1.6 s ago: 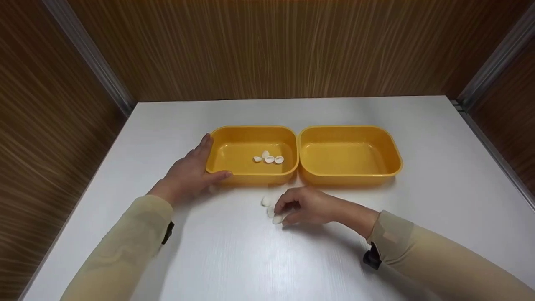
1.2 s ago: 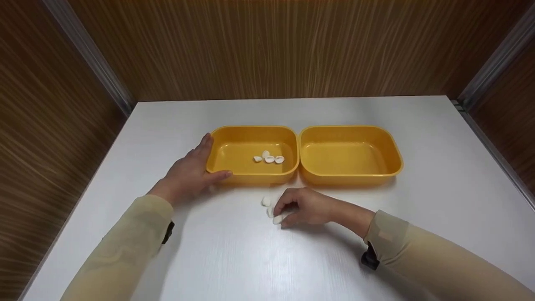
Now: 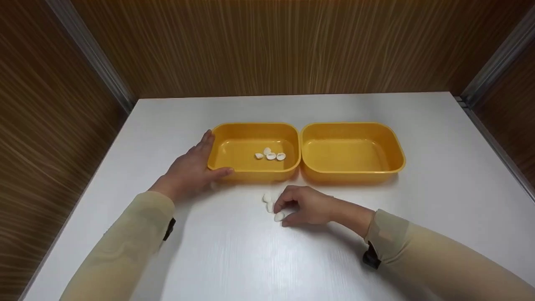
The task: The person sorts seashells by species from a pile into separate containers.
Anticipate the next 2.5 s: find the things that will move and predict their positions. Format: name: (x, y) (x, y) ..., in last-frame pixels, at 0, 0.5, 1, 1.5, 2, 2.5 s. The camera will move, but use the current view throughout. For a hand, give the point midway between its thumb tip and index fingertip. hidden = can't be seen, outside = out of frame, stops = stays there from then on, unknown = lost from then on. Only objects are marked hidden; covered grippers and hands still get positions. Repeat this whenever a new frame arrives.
white seashell: (279, 217) (279, 217) (279, 216) (281, 212) (282, 212) (273, 189)
right hand: (284, 217) (285, 216) (285, 217) (285, 213) (287, 212) (278, 188)

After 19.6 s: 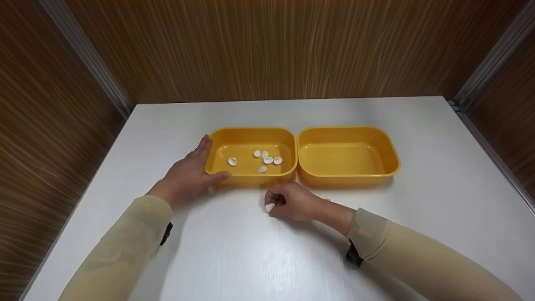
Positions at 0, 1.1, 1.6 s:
white seashell: (269, 207) (272, 210) (261, 188)
right hand: (274, 209) (276, 210) (265, 189)

